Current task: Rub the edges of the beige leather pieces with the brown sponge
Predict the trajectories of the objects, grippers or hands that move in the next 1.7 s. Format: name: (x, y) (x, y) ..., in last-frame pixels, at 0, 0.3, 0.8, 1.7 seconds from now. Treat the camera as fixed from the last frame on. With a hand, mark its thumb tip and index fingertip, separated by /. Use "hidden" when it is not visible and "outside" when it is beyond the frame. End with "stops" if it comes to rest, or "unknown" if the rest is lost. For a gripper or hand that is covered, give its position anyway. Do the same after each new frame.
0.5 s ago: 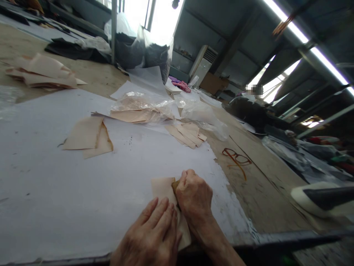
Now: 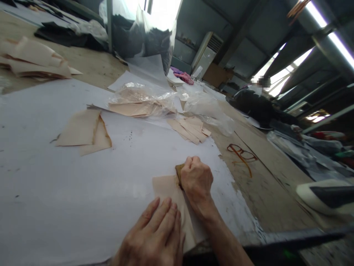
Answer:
brown sponge: (180, 174) (186, 186) (174, 177) (186, 169)
left hand: (177, 228)/(185, 217) (178, 231)/(188, 215) (173, 230)/(185, 215) (180, 237)/(188, 219)
right hand: (191, 158)/(189, 163) (194, 164)/(190, 173) (185, 162)/(184, 167) (197, 152)/(189, 161)

